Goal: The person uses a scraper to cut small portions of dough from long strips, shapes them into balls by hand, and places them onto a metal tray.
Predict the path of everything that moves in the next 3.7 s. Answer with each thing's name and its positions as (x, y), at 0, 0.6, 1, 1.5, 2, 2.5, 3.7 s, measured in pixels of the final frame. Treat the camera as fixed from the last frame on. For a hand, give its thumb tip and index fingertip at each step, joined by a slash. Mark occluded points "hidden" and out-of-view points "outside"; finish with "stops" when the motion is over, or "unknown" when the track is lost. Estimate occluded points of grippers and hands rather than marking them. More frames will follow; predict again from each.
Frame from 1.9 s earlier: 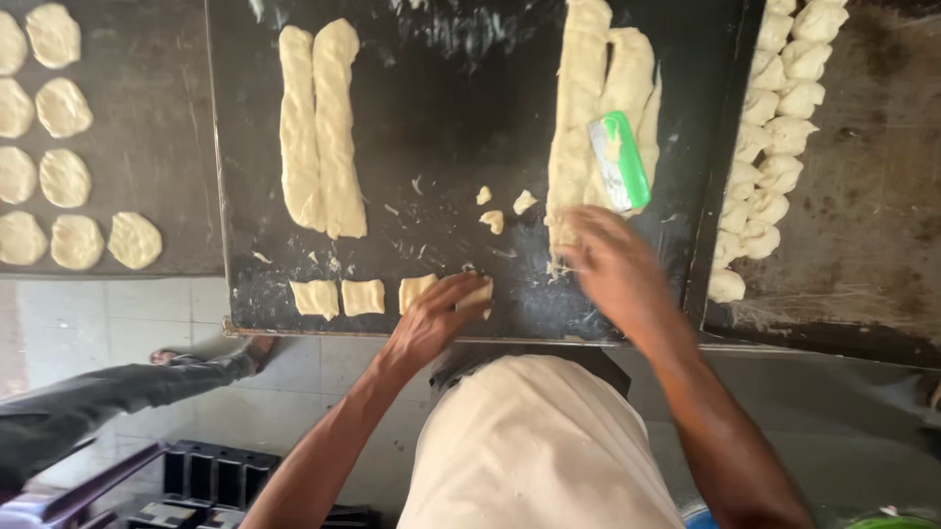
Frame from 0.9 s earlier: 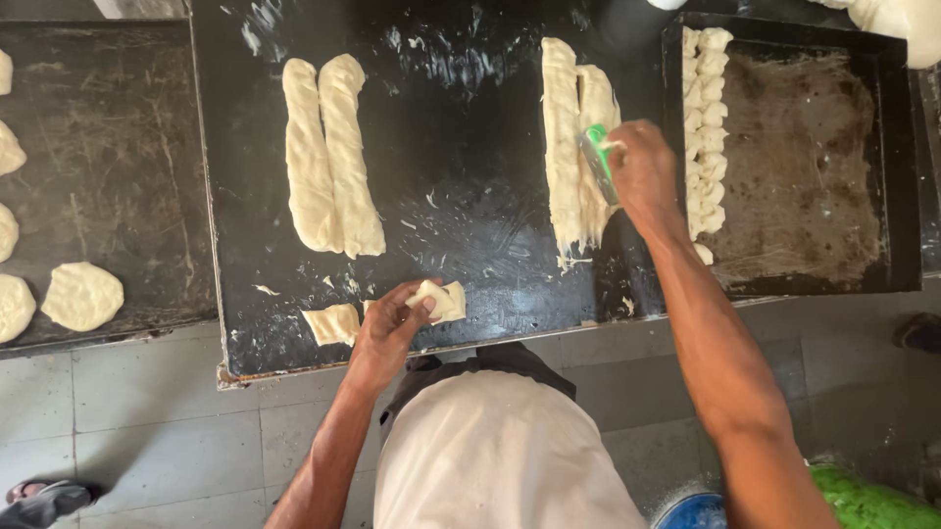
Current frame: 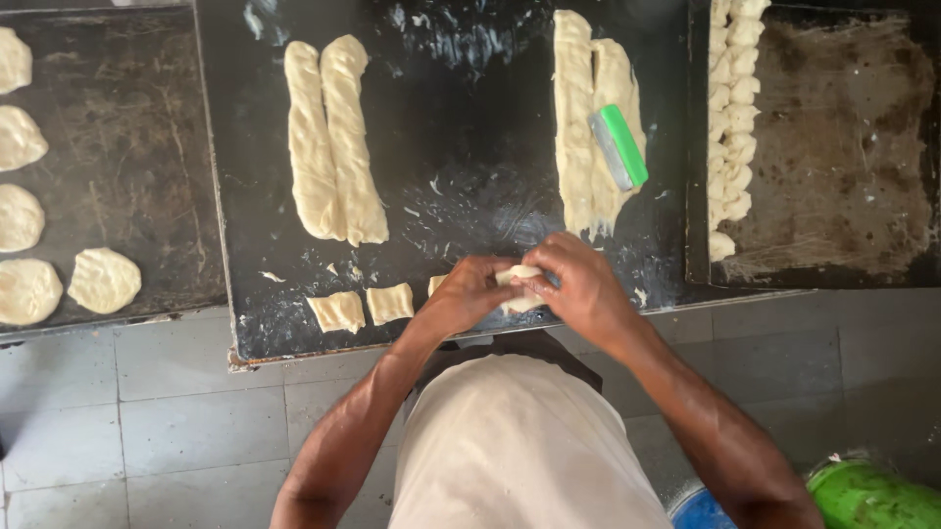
small dough piece: (519, 287) (558, 287) (598, 293) (703, 240) stops
small dough piece: (437, 285) (437, 285) (437, 285) (437, 285) (430, 252) (458, 267) (484, 290)
left hand: (525, 293)/(527, 252) (567, 295)/(575, 267) (592, 287)/(616, 270) (427, 284)/(430, 253) (407, 266)/(418, 247) (461, 283)/(461, 259) (478, 291)/(489, 267)
right hand: (525, 288)/(523, 265) (572, 291)/(574, 277) (612, 300)/(615, 283) (726, 231)/(754, 206) (536, 247)/(539, 231) (621, 305)/(618, 293) (515, 336)/(505, 327)

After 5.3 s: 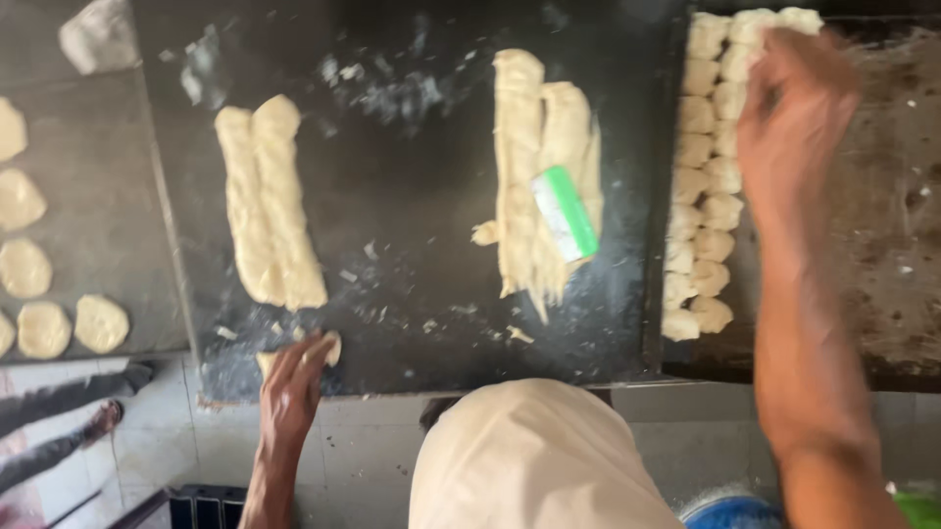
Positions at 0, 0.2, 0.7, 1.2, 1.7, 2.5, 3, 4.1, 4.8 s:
small dough piece: (798, 22) (761, 71) stops
small dough piece: (329, 350) (319, 321) (418, 353) (423, 387) (424, 388) (542, 302) (741, 112) stops
small dough piece: (268, 361) (268, 361) (268, 361) (268, 361) (268, 361) (268, 361) (268, 361) (395, 368) (368, 418)
left hand: (318, 363)/(327, 340) (305, 318)/(313, 301) (426, 364)/(433, 333) (429, 382)/(452, 354) (435, 380)/(460, 357) (511, 340)/(549, 311) (242, 359)/(212, 349) (398, 365)/(408, 341) (392, 393)/(422, 365)
right hand: (750, 72)/(745, 43) (510, 255)/(503, 244) (506, 306)/(499, 280) (451, 390)/(449, 377) (440, 402)/(443, 390) (562, 306)/(559, 285) (714, 145)/(806, 81) (509, 375)/(509, 369) (403, 428)/(373, 418)

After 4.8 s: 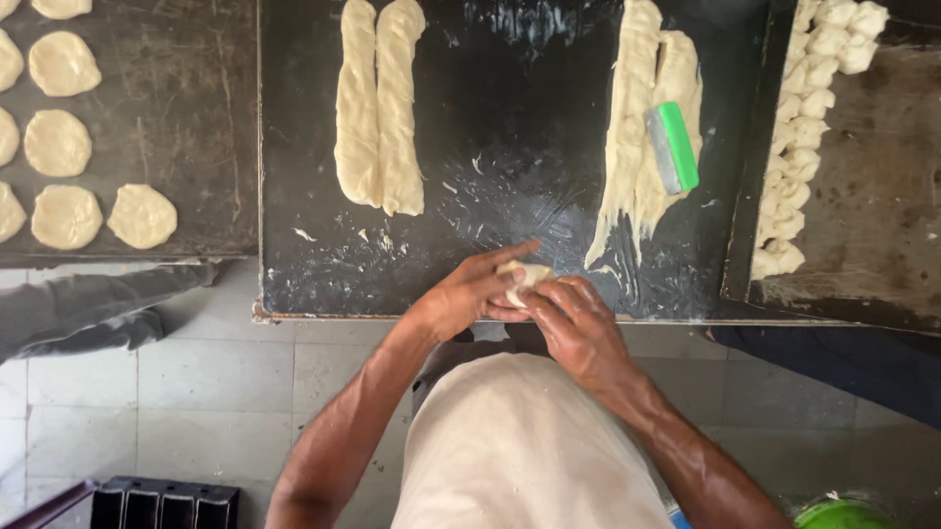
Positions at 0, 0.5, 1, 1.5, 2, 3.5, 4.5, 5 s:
green-handled dough scraper: (673, 147) (673, 147) (673, 147) (673, 147) (673, 147) (673, 147) (673, 147) (632, 124)
small dough piece: (525, 281) (563, 268) (634, 230) (937, 79) (823, 64) hidden hidden hidden
long dough strip: (398, 107) (398, 107) (398, 107) (398, 107) (398, 107) (516, 292) (516, 275) (502, 290)
left hand: (519, 278)/(541, 259) (549, 266)/(555, 242) (610, 229)/(614, 235) (608, 158)/(626, 143) (399, 244)/(403, 234) (430, 298)/(405, 246) (370, 283)/(374, 260) (355, 286)/(352, 268)
right hand: (538, 309)/(522, 286) (579, 310)/(574, 303) (632, 265)/(632, 227) outside/(924, 68) (782, 79)/(855, 30) (652, 327)/(645, 279) (433, 361)/(483, 265) (613, 134)/(663, 80)

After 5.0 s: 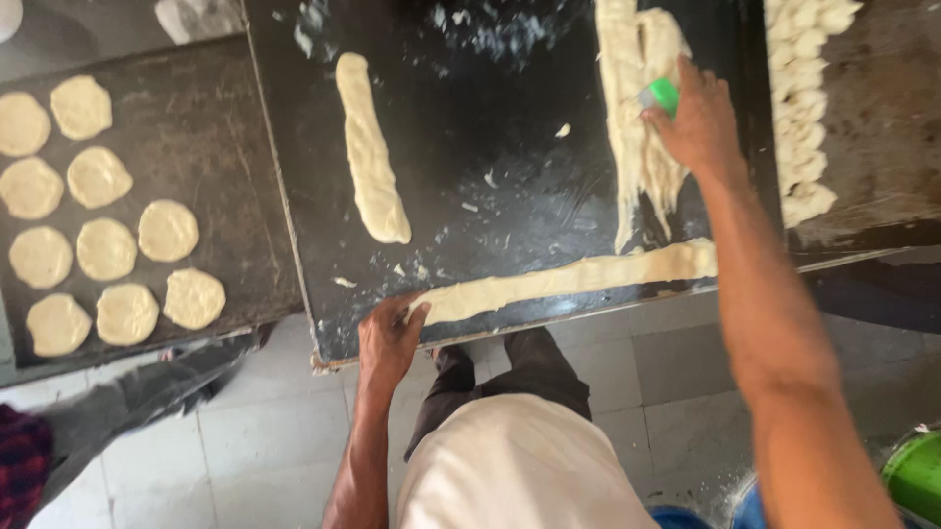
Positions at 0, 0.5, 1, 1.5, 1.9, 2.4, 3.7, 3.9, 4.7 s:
green-handled dough scraper: (660, 97) (437, 264) (564, 234) (660, 205) (714, 197) (641, 88) stops
small dough piece: hidden hidden (404, 317) (440, 301) (461, 275) (534, 258) (545, 266) (537, 262) (660, 193)
left hand: (427, 304)/(419, 288) (429, 318)/(419, 302) (412, 335)/(394, 306) (450, 306)/(427, 279) (457, 295)/(439, 280) (539, 269)/(532, 249) (527, 295)/(546, 262) (532, 282)/(540, 241) (649, 203)/(647, 197)
right hand: (642, 110)/(684, 49) (439, 282)/(439, 255) (550, 251)/(566, 224) (650, 217)/(667, 186) (696, 207)/(726, 173) (715, 98)/(718, 59) (553, 292)/(565, 236) (551, 271)/(550, 251) (668, 218)/(666, 196)

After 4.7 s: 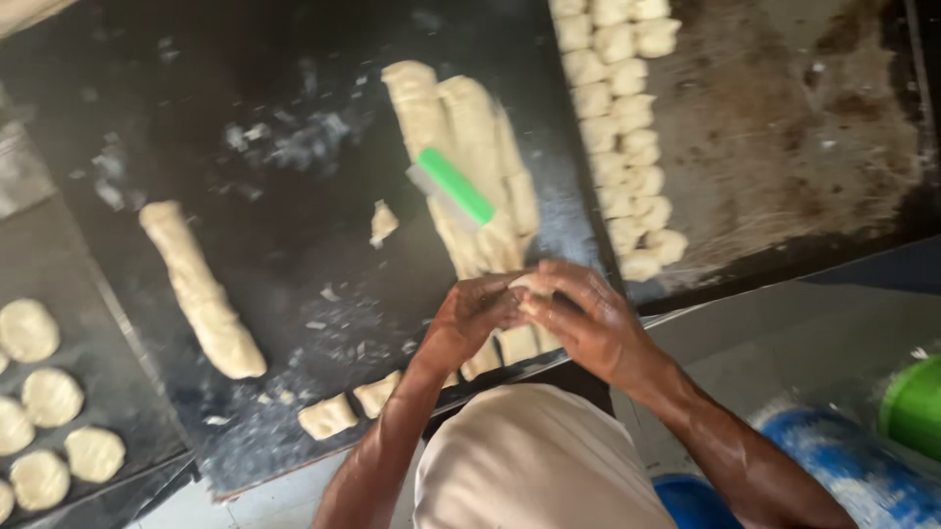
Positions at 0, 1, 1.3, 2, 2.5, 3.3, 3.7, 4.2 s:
small dough piece: (529, 287) (679, 108) stops
small dough piece: (518, 342) (532, 332) (438, 289) (405, 273) (387, 360) (471, 316) (542, 302) (696, 105)
small dough piece: (575, 331) (575, 331) (510, 322) hidden hidden hidden hidden hidden
left hand: (522, 295)/(534, 276) (533, 356)/(546, 332) (406, 287)/(437, 299) (411, 280)/(403, 257) (382, 373)/(412, 344) (469, 331)/(462, 295) (527, 307)/(541, 284) (452, 291)/(454, 274)
right hand: (538, 315)/(527, 298) (595, 320)/(616, 309) (532, 316)/(533, 312) (474, 350)/(458, 331) (418, 391)/(385, 377) (489, 354)/(476, 313) (545, 317)/(544, 295) (759, 90)/(771, 70)

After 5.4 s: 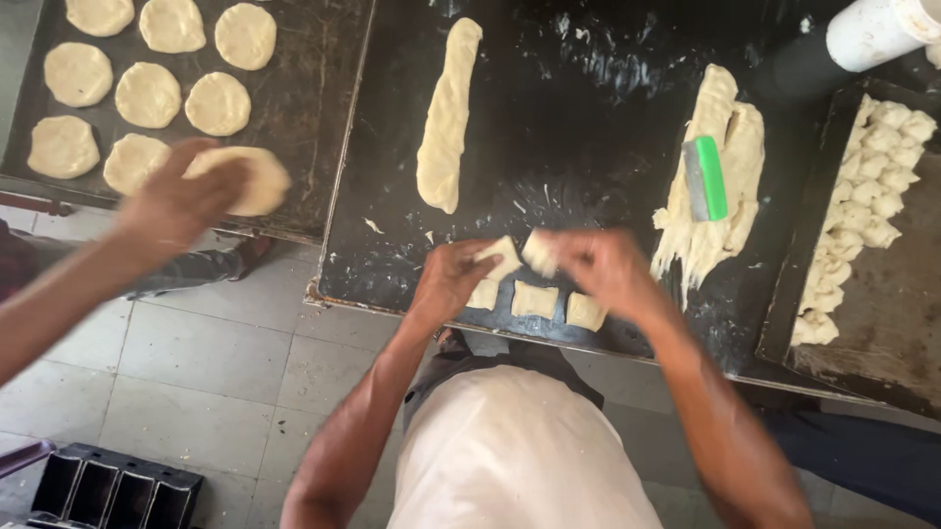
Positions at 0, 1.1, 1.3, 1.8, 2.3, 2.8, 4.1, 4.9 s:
small dough piece: (585, 310) (585, 310) (576, 308) (552, 304) (529, 300) (547, 303) (576, 297) (674, 310)
small dough piece: (498, 257) (585, 258) (631, 277) (757, 281) (846, 230) stops
left hand: (499, 262)/(497, 240) (580, 271)/(579, 245) (613, 278)/(611, 254) (696, 293)/(729, 272) (538, 325)/(558, 305) (561, 309)/(549, 282) (578, 307)/(591, 276) (663, 313)/(693, 305)
right hand: (554, 260)/(544, 242) (695, 352)/(687, 349) (636, 276)/(638, 254) (761, 281)/(751, 268) (848, 252)/(850, 249) (634, 249)/(632, 241) (589, 308)/(588, 292) (692, 309)/(697, 296)

